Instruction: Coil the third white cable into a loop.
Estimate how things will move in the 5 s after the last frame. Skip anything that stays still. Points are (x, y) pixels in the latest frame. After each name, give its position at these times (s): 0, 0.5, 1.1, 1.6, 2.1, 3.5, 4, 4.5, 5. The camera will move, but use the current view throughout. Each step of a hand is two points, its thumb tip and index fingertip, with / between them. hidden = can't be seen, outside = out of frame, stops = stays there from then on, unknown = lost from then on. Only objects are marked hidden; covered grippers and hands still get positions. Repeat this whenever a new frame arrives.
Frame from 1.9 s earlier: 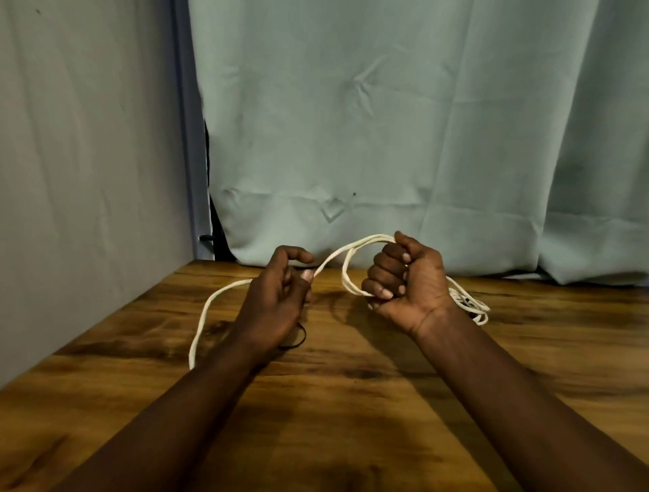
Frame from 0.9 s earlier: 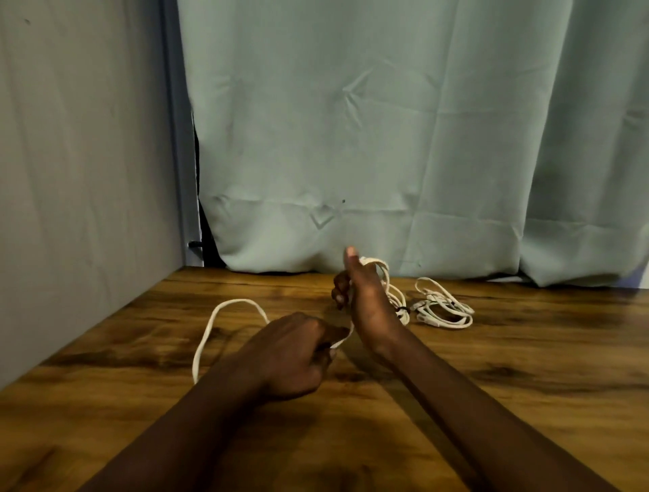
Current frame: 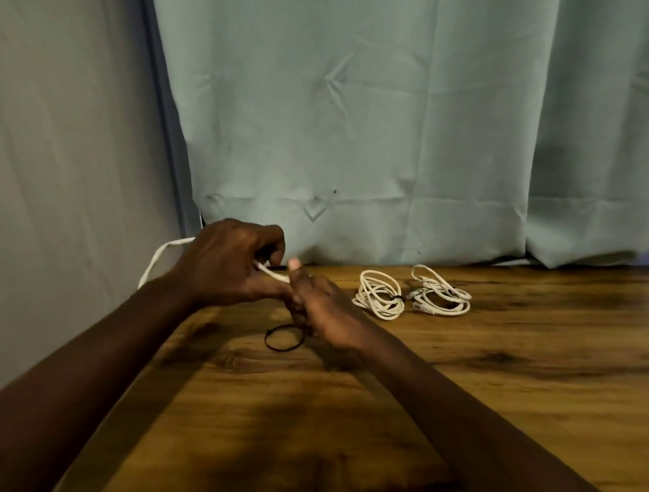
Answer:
white network cable: (282, 277) (338, 274) (382, 284) (296, 322) (297, 326) (356, 273) (338, 283) (299, 307) (289, 329)
left hand: (300, 290)/(273, 263) (311, 281)/(317, 280) (327, 352)/(348, 328) (281, 286)/(283, 278) (300, 309)/(305, 296) (285, 314)/(297, 304) (309, 354)/(327, 346) (276, 336)/(288, 320) (257, 267)/(264, 283)
right hand: (290, 250)/(278, 306) (360, 239)/(376, 267) (400, 244)/(391, 254) (304, 269)/(313, 312) (309, 265)/(323, 309) (394, 247)/(390, 262) (321, 243)/(323, 263) (279, 286)/(302, 316) (276, 276)/(304, 320)

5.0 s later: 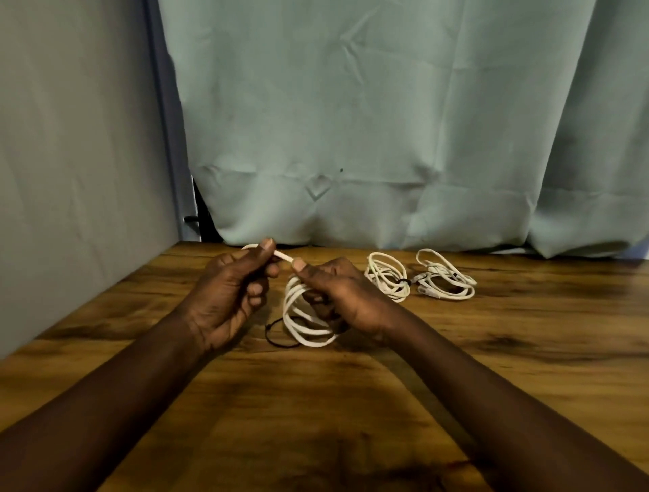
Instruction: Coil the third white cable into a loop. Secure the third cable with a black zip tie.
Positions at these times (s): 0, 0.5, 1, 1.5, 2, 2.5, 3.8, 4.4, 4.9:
white network cable: (306, 308) (303, 284) (308, 294) (295, 297) (314, 290) (365, 270) (301, 306) (313, 286) (306, 288)
black zip tie: (282, 333) (282, 333) (282, 333) (282, 333) (282, 333) (390, 410) (284, 284) (316, 294) (304, 303)
left hand: (273, 242)/(280, 260) (294, 255)/(296, 232) (292, 269)/(310, 249) (281, 257)/(306, 250) (295, 252)/(309, 256) (396, 390)/(410, 375) (274, 248)/(277, 247) (314, 298)/(310, 298) (299, 283)/(294, 295)
right hand: (295, 253)/(323, 299) (327, 236)/(344, 272) (334, 240)/(342, 281) (313, 247)/(315, 281) (324, 242)/(345, 271) (383, 236)/(395, 261) (289, 289)/(307, 302) (328, 254)/(319, 273) (321, 262)/(313, 271)

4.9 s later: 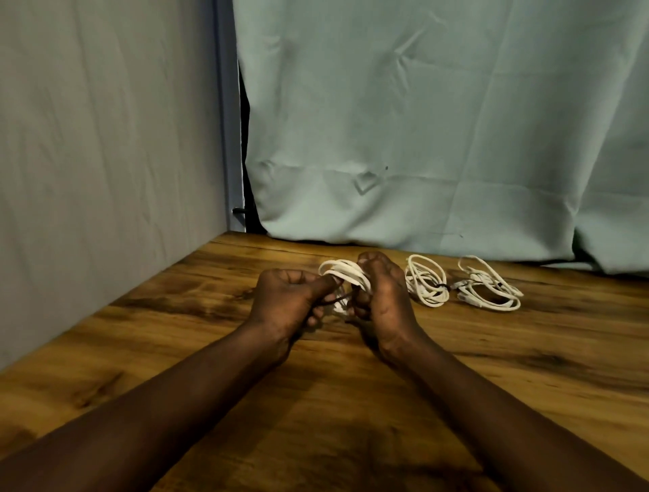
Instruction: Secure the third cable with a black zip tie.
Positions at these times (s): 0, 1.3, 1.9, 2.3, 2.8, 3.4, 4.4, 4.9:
white network cable: (345, 282) (346, 279) (358, 272) (361, 293) (342, 299) (339, 301) (344, 295) (347, 290)
black zip tie: (342, 296) (353, 285) (374, 259) (372, 282) (334, 278) stops
left hand: (338, 277)/(332, 288) (330, 281)/(337, 271) (373, 321)/(374, 299) (360, 296)/(366, 283) (326, 243)/(326, 236) (335, 258)/(332, 272) (331, 258)/(331, 273) (339, 266)/(335, 276)
right hand: (361, 259)/(353, 266) (357, 262)/(358, 262) (361, 255)/(368, 260) (361, 258)/(367, 266) (352, 258)/(353, 261) (345, 261)/(343, 265) stops

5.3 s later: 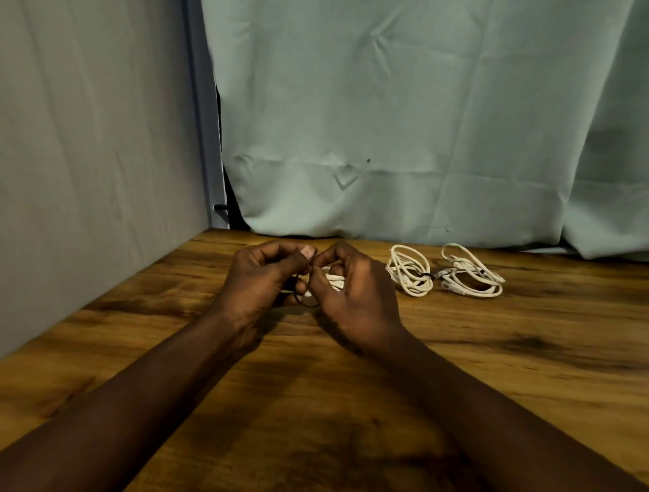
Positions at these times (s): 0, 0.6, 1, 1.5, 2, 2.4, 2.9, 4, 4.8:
white network cable: (327, 285) (309, 301) (301, 314) (312, 312) (308, 323) (308, 324) (322, 303) (361, 307) (335, 294)
black zip tie: (306, 280) (272, 263) (263, 265) (298, 257) (297, 267) (295, 271) (320, 265) (365, 267) (327, 243)
left hand: (313, 254)/(314, 257) (235, 211)/(237, 211) (224, 206)/(227, 205) (270, 192)/(274, 194) (265, 209)/(266, 211) (256, 207)/(251, 210) (319, 271)/(309, 272) (360, 291)/(376, 279) (325, 238)/(325, 239)
right hand: (311, 265)/(315, 264) (306, 267)/(308, 277) (294, 265)/(280, 285) (297, 254)/(306, 272) (294, 270)/(301, 282) (295, 272)/(304, 283) (323, 256)/(327, 262) (352, 257)/(352, 263) (337, 250)/(335, 254)

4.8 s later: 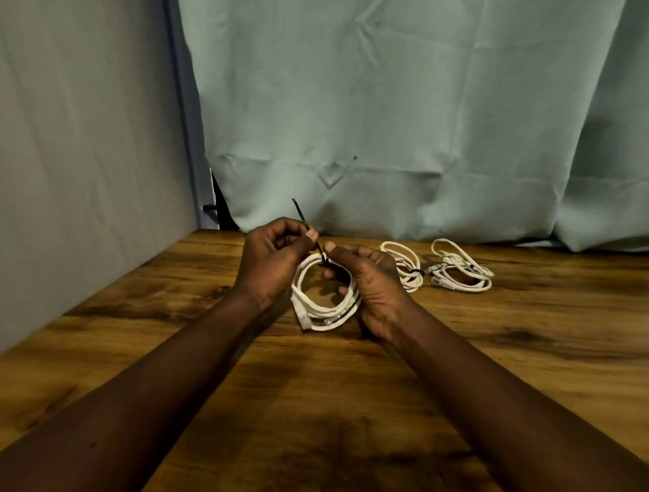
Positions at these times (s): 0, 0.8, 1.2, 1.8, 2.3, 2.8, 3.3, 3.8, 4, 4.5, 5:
white network cable: (324, 292) (315, 296) (324, 284) (332, 286) (323, 282) (318, 287) (334, 275) (342, 271) (342, 271) (345, 263) (341, 266)
black zip tie: (315, 241) (314, 267) (323, 254) (320, 249) (317, 244) (313, 248) (327, 246) (335, 237) stops
left hand: (313, 236)/(313, 238) (311, 251)/(314, 266) (319, 278)/(323, 259) (336, 269)/(335, 253) (305, 224)/(305, 226) (302, 224)/(305, 227) (325, 235)/(321, 232) (324, 240)/(330, 234) (325, 246)/(333, 238) (328, 245)/(335, 238) (324, 243)/(324, 236)
right hand: (326, 248)/(324, 252) (321, 266)/(309, 250) (327, 259)/(326, 244) (327, 256)/(332, 246) (323, 257)/(325, 239) (317, 260)/(316, 243) (330, 251)/(330, 233) (327, 246)/(339, 236) (328, 243)/(341, 236) (331, 254)/(338, 240) (336, 246)/(343, 232)

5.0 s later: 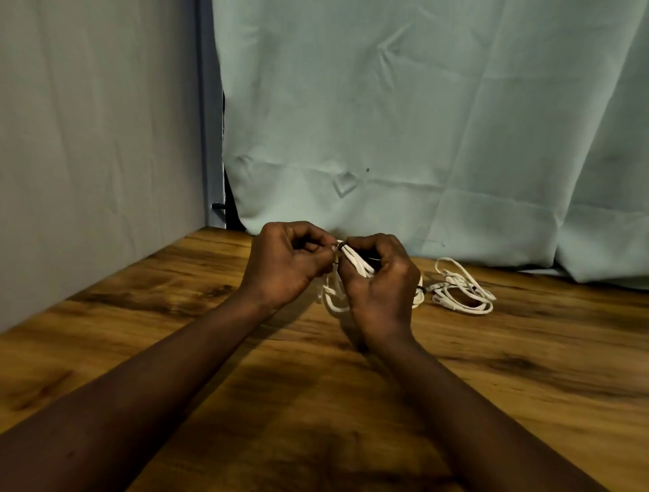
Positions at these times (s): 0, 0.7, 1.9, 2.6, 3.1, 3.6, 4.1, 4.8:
white network cable: (345, 276) (330, 292) (329, 290) (343, 289) stops
black zip tie: (343, 246) (326, 259) (324, 257) (336, 256) (331, 256) (330, 257) (337, 251) (334, 257)
left hand: (329, 251)/(330, 245) (323, 251)/(329, 248) (318, 252)/(321, 244) (328, 263)/(335, 254) (323, 266)/(340, 244) (323, 257)/(328, 244) (329, 258)/(331, 249) (325, 263)/(329, 253)
right hand: (341, 255)/(350, 242) (331, 266)/(336, 249) (328, 266)/(329, 247) (334, 265)/(341, 250) (333, 264)/(335, 245) (332, 267)/(337, 249) (337, 263)/(345, 245) (333, 267)/(340, 250)

